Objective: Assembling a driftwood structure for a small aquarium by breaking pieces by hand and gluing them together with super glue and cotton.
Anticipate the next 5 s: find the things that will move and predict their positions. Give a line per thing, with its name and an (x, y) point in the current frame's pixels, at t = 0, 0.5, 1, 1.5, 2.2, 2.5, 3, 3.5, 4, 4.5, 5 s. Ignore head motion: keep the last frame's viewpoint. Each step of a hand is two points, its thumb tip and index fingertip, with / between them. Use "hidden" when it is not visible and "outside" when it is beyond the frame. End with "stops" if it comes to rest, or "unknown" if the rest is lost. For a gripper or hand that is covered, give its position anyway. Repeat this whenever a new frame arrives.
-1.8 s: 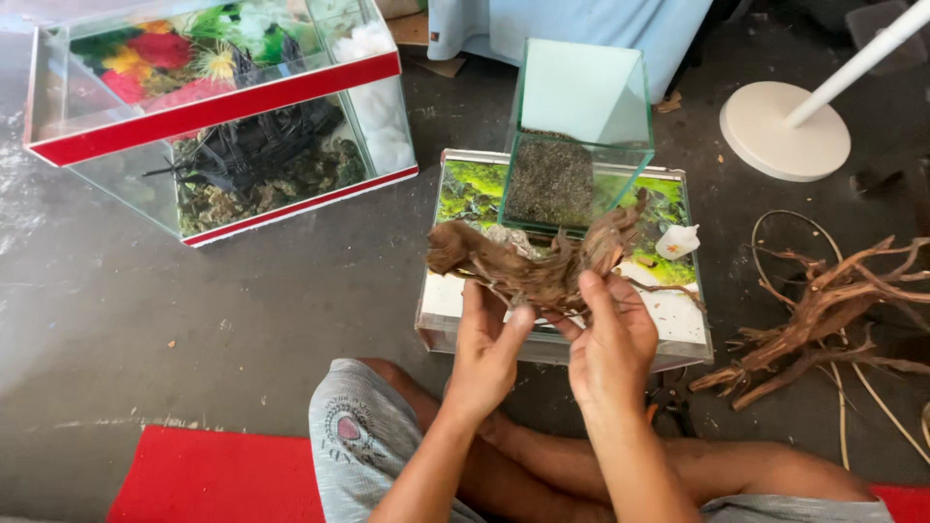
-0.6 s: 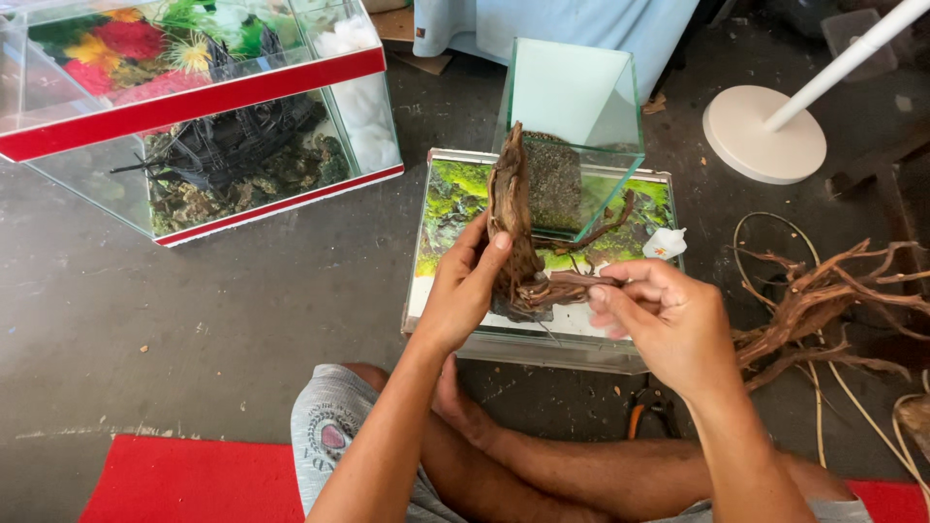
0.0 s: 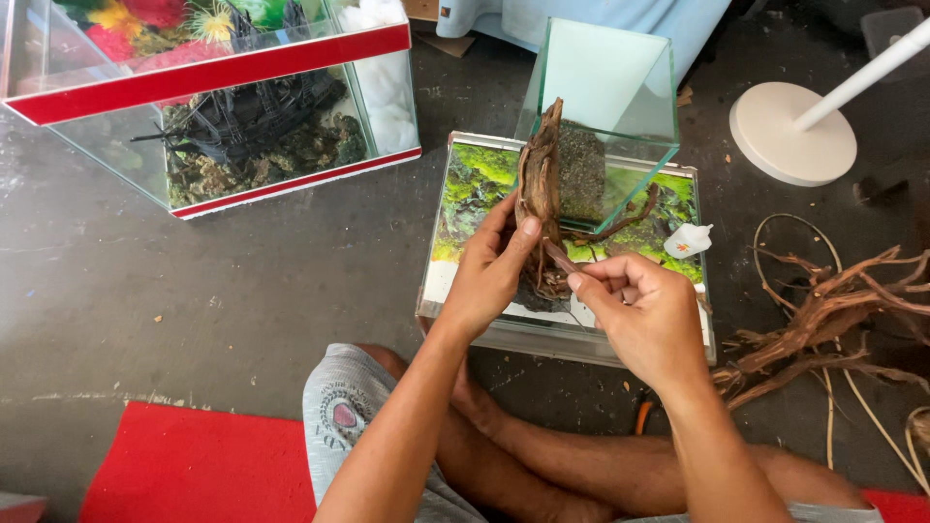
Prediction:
short reddish-brown stick: (561, 260) (555, 270) (563, 290) (574, 294) (579, 291) (577, 289) (571, 293) (572, 306) (578, 300) (572, 300) (568, 298)
left hand: (534, 220)/(526, 188) (546, 268)/(524, 200) (547, 270)/(523, 200) (554, 288)/(524, 206) (554, 287)/(523, 203) (554, 296)/(518, 210) (556, 302)/(520, 223) (538, 300)/(517, 224) (529, 288)/(509, 282) (535, 294)/(524, 296) (533, 294)/(523, 297)
right hand: (578, 278)/(583, 271) (567, 281)/(566, 275) (583, 311)/(585, 308) (588, 300)/(591, 296) (602, 293)/(605, 278) (603, 292)/(603, 281) (595, 302)/(602, 295) (593, 322)/(605, 315) (597, 323)/(609, 318) (591, 324)/(605, 320) (590, 324)/(598, 316)

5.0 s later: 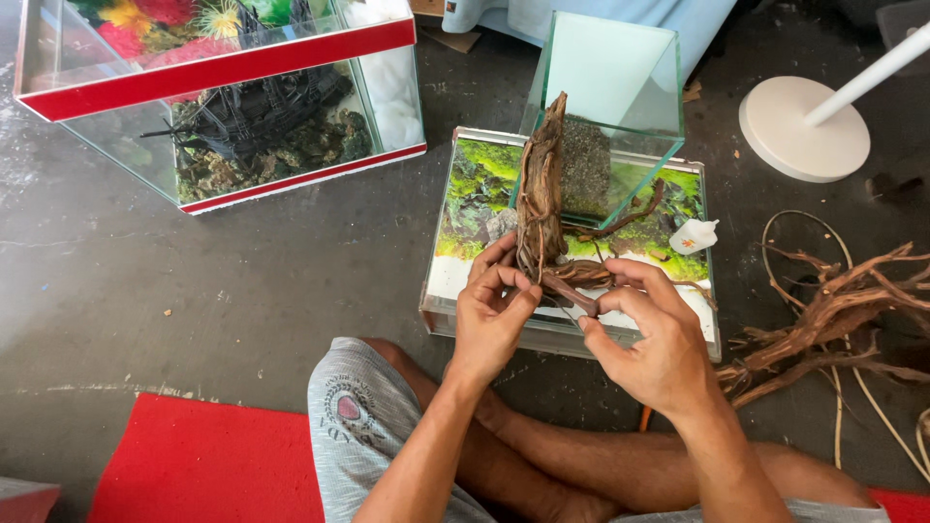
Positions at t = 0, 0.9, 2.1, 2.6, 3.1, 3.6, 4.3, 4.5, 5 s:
short reddish-brown stick: (570, 293) (573, 293) (569, 285) (576, 291) (583, 277) (580, 285) (581, 278) (580, 271) (575, 266)
left hand: (534, 289)/(524, 293) (543, 281)/(521, 290) (548, 251)/(525, 217) (553, 271)/(520, 223) (548, 272)/(521, 223) (551, 282)/(518, 222) (548, 279)/(517, 223) stops
right hand: (591, 319)/(599, 312) (587, 314)/(596, 305) (590, 303)/(595, 299) (592, 311)/(597, 296) (609, 285)/(602, 268) (605, 297)/(600, 283) (605, 286)/(609, 273) (611, 269)/(604, 256) (603, 267)/(597, 248)

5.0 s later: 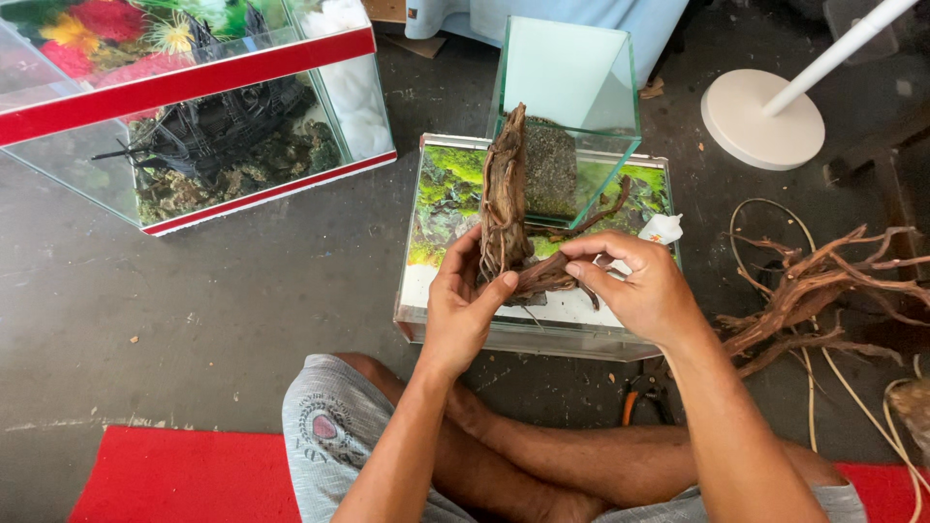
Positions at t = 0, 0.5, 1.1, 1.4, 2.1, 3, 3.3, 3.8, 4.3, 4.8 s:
large L-shaped driftwood piece: (504, 218) (506, 215) (504, 213) (504, 214) (502, 219) (462, 244) (471, 242) (471, 230) (486, 229) (498, 224)
short reddish-brown stick: (543, 269) (543, 269) (541, 262) (538, 261) (540, 271) (638, 307) hidden hidden hidden hidden
thin curved twig: hidden hidden hidden hidden hidden (648, 268) (648, 268) (622, 277) (621, 296) (584, 311)
left hand: (515, 277)/(484, 228) (515, 271)/(487, 223) (501, 264)/(485, 222) (500, 265)/(484, 223) (510, 269)/(483, 225) (475, 285)/(457, 234) (480, 278)/(459, 227) (475, 268)/(458, 219) (495, 271)/(476, 220) (506, 271)/(489, 217)
right hand: (571, 268)/(563, 249) (562, 266)/(551, 252) (566, 259)/(559, 251) (565, 257)/(556, 251) (564, 274)/(553, 261) (642, 298)/(642, 286) (592, 296)/(603, 278) (635, 296)/(630, 282) (623, 297)/(617, 277) (557, 293)/(548, 284)

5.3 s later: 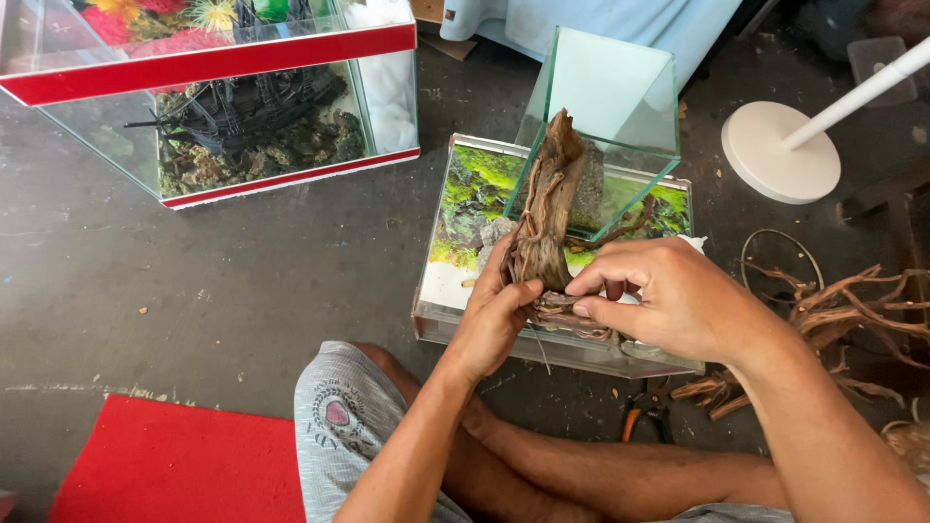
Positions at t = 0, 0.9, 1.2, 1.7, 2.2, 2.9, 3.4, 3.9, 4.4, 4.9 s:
large L-shaped driftwood piece: (542, 230) (543, 226) (544, 225) (552, 235) (538, 235) (550, 237) (559, 237) (566, 241) (569, 240) (564, 233)
thin curved twig: (607, 328) (551, 303) (554, 303) (570, 315) (594, 315) (591, 316) (584, 326) (591, 344) (603, 345) (609, 344)
left hand: (535, 282)/(530, 228) (528, 285)/(529, 226) (530, 284)/(530, 226) (552, 305)/(539, 233) (538, 303)/(518, 233) (553, 313)/(527, 239) (545, 314)/(540, 237) (562, 312)/(542, 240) (558, 314)/(545, 246) (557, 309)/(538, 240)
right hand: (577, 309)/(569, 299) (557, 311)/(550, 301) (564, 309)/(559, 301) (566, 318)/(561, 314) (624, 332)/(612, 313) (600, 334)/(597, 297) (593, 329)/(595, 326) (587, 335)/(583, 325) (604, 331)/(594, 326) (605, 342)/(610, 339)

